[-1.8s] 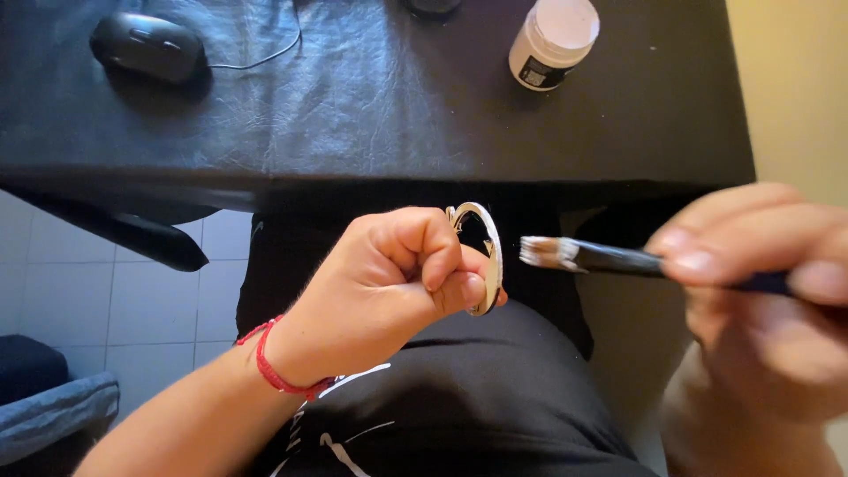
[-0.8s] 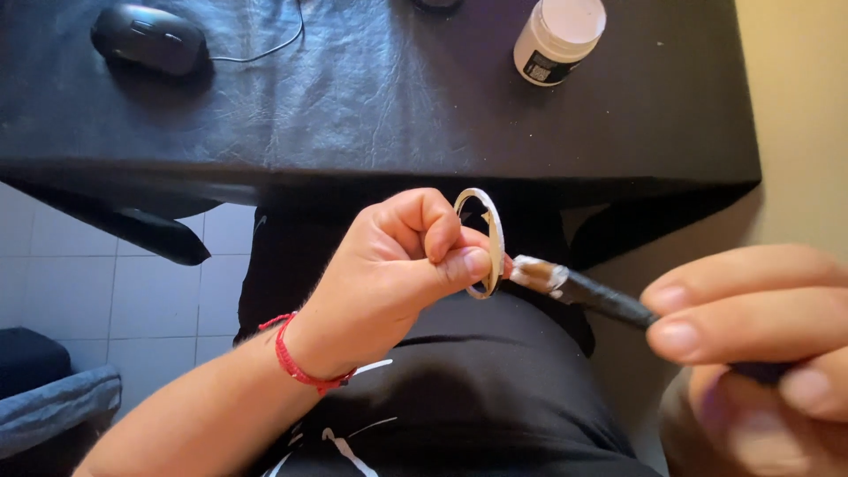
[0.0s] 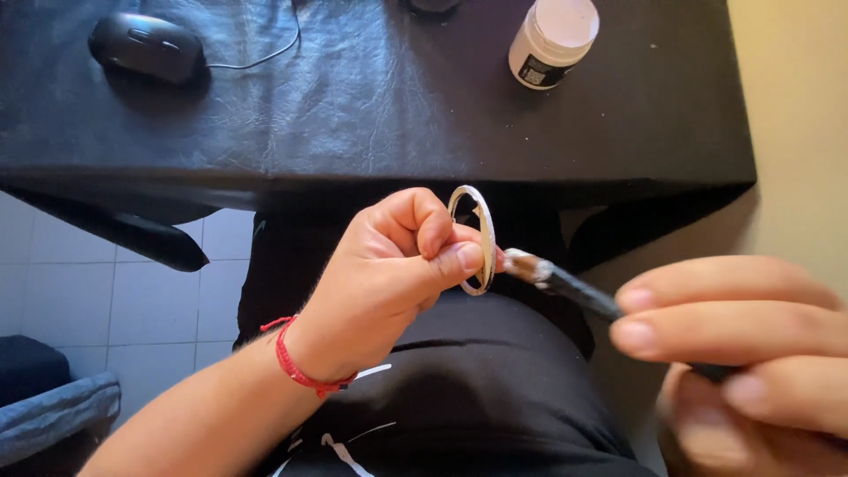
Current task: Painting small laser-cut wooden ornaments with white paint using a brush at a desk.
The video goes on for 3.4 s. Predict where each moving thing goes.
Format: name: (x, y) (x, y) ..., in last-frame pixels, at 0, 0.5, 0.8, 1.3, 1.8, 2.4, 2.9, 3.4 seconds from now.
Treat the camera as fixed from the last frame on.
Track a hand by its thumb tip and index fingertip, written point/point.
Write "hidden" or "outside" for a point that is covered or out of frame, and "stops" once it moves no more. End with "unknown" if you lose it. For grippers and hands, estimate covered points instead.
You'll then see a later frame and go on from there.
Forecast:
white ring-shaped wooden ornament with bow: (472, 240) (469, 236) (467, 234) (468, 232) (466, 229) (467, 229) (456, 235) (452, 236)
blue-handled flat paintbrush: (669, 339) (671, 356) (671, 355) (630, 376) (648, 361) (654, 350) (708, 349) (690, 346)
left hand: (479, 251)/(424, 253) (476, 246)/(421, 250) (472, 244)/(422, 247) (474, 243)/(423, 243) (473, 236)/(424, 239) (472, 236)/(424, 240) (465, 252)/(416, 257) (461, 250)/(413, 260)
right hand: (696, 363)/(739, 412) (727, 437)/(772, 420) (698, 380)/(760, 413) (630, 410)/(713, 436) (654, 391)/(666, 413) (663, 406)/(698, 415) (748, 411)/(794, 421) (718, 391)/(748, 401)

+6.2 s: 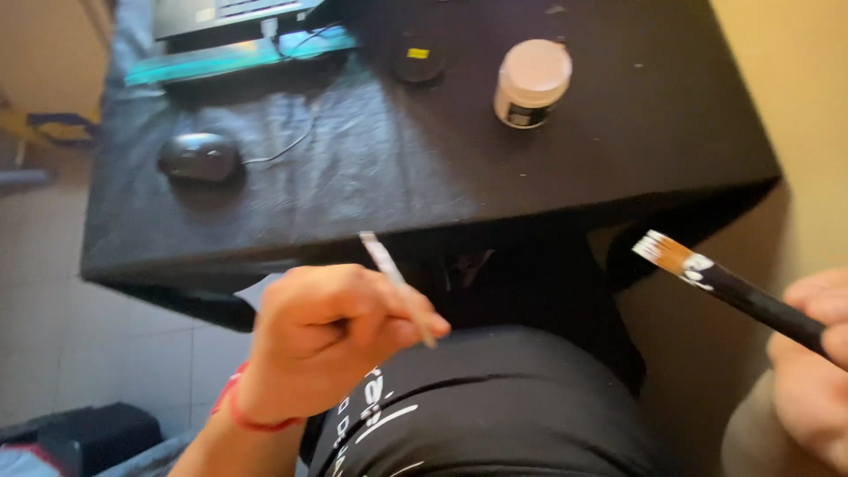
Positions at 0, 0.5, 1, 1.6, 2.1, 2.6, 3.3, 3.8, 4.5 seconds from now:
white ring-shaped wooden ornament with bow: (398, 288) (402, 325) (442, 371) (444, 370) (439, 364) (436, 363) (438, 310) (460, 281) (450, 301)
blue-handled flat paintbrush: hidden (706, 371) (595, 415) (635, 404) (623, 376) (710, 301) (724, 342) (665, 335) (636, 346)
left hand: (420, 323)/(347, 350) (359, 364)/(341, 337) (372, 406)/(374, 369) (377, 409)/(377, 369) (378, 397)/(377, 365) (402, 421)/(367, 395) (432, 351)/(437, 371) (454, 301)/(444, 337) (460, 335)/(415, 341)

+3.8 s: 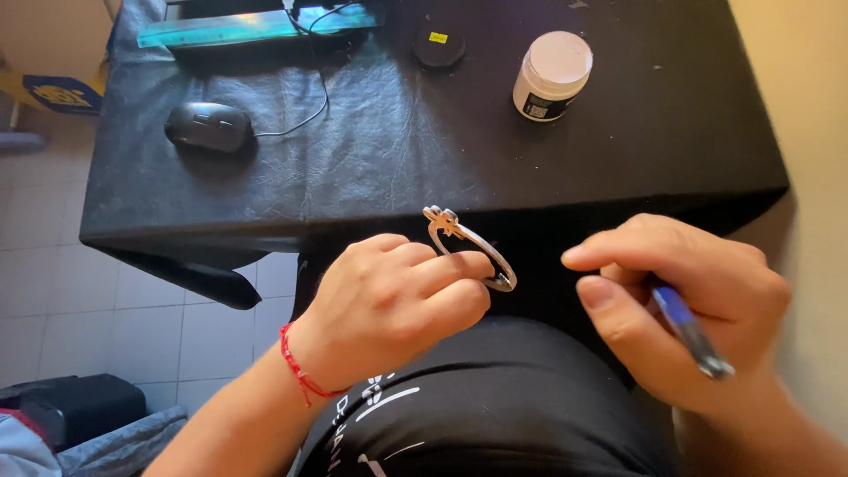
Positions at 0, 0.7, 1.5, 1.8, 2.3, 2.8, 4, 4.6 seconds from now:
white ring-shaped wooden ornament with bow: (472, 253) (463, 268) (490, 154) (472, 152) (451, 161) (442, 170) stops
blue-handled flat paintbrush: (673, 309) (644, 320) (742, 291) (751, 277) (740, 267) (726, 246) (668, 386) (708, 358)
tag-shaped brown wooden board: hidden hidden hidden hidden hidden hidden outside (356, 136)
left hand: (467, 269)/(454, 303) (475, 297)/(430, 302) (479, 164)/(465, 151) (461, 160)/(445, 151) (431, 168)/(416, 169) (395, 176)/(391, 161) outside (331, 187)/(324, 118)
right hand: (584, 269)/(575, 261) (556, 300)/(545, 275) (647, 265)/(636, 248) (660, 249)/(655, 232) (662, 251)/(654, 230) (669, 232)/(658, 215) (822, 345)/(816, 357) (688, 336)/(718, 327)

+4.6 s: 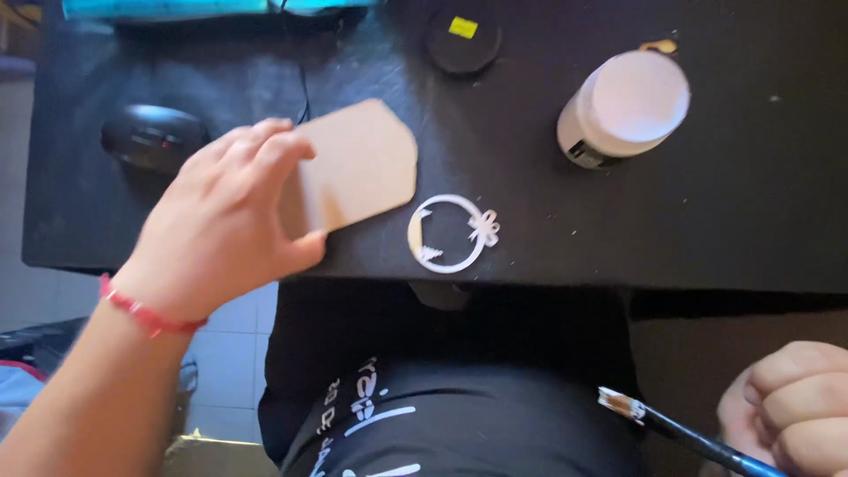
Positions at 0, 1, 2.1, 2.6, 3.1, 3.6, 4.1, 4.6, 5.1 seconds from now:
white ring-shaped wooden ornament with bow: (449, 233) (360, 168) (420, 206) stops
blue-handled flat paintbrush: (742, 461) outside outside (611, 212) (552, 162) (555, 159) (559, 164) (556, 162) (536, 163)
tag-shaped brown wooden board: (347, 166) (348, 173) (411, 198) (439, 199) stops
left hand: (310, 240)/(301, 153) (299, 174)/(325, 193) (358, 263)/(358, 151) (389, 260)/(370, 170) (396, 272)/(384, 185) (398, 267)/(381, 190) (394, 271)/(381, 191) (385, 262)/(374, 191) (380, 260)/(371, 190)
right hand: (722, 424)/(766, 433) (728, 462)/outside (694, 47)/(710, 55) (558, 202)/(567, 186) (484, 178)/(482, 173) (493, 177)/(490, 171) (510, 181)/(504, 176) (503, 187)/(496, 179) (487, 180)/(483, 173)

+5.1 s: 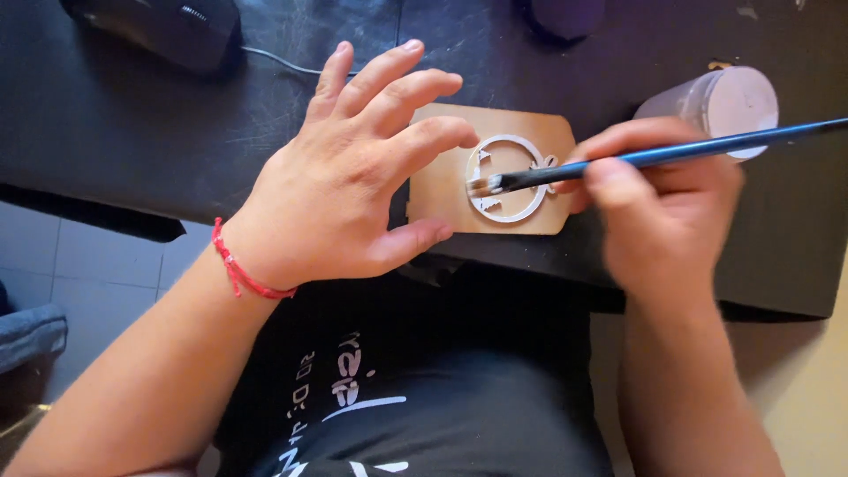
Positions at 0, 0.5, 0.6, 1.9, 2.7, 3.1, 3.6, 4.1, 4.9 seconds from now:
blue-handled flat paintbrush: (665, 155) (675, 150) (686, 147) (686, 154) (682, 162) (690, 158) (690, 168) (672, 162) (663, 160)
left hand: (445, 230)/(466, 147) (444, 230)/(466, 147) (442, 229)/(467, 147) (444, 232)/(471, 134) (444, 232)/(472, 132) (442, 232)/(472, 131) (440, 231)/(457, 160) (437, 228)/(454, 167) (436, 227)/(451, 165)
right hand: (597, 161)/(588, 154) (605, 155)/(598, 148) (621, 152)/(615, 142) (604, 149)/(596, 143) (591, 153)/(586, 149) (635, 129)/(624, 160) (627, 133)/(614, 162) (614, 130)/(598, 165) (610, 130)/(591, 173)

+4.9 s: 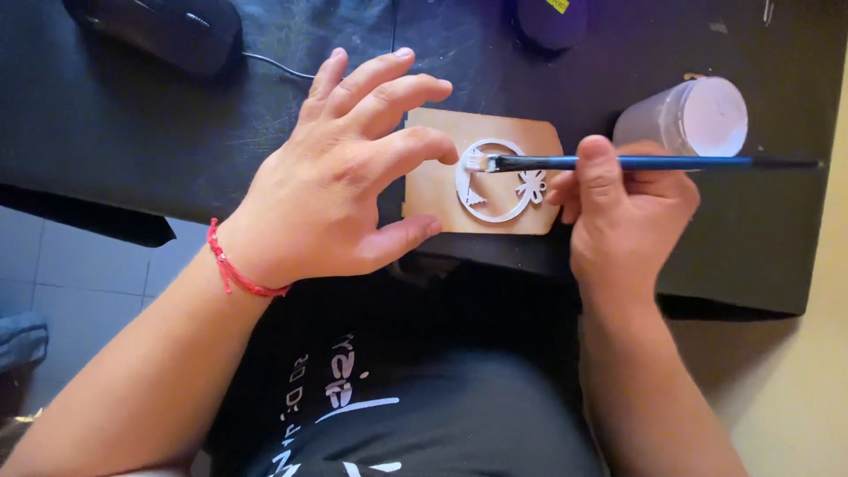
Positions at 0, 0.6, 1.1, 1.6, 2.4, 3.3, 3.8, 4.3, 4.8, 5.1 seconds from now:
blue-handled flat paintbrush: (644, 163) (653, 181) (658, 177) (648, 204) (651, 227) (682, 250) (710, 252) (722, 241) (736, 227) (741, 195)
left hand: (433, 227)/(447, 166) (435, 227)/(447, 164) (435, 226)/(447, 164) (425, 213)/(442, 148) (425, 212)/(441, 148) (428, 211)/(447, 160) (429, 208)/(446, 158) stops
right hand: (595, 135)/(578, 176) (596, 156)/(584, 189) (596, 153)/(591, 183) (543, 174)/(551, 162) (548, 201)/(552, 193) (612, 232)/(615, 231) (642, 234)/(644, 233) (662, 223)/(659, 219) (681, 206)/(671, 198) (674, 177)/(690, 146)

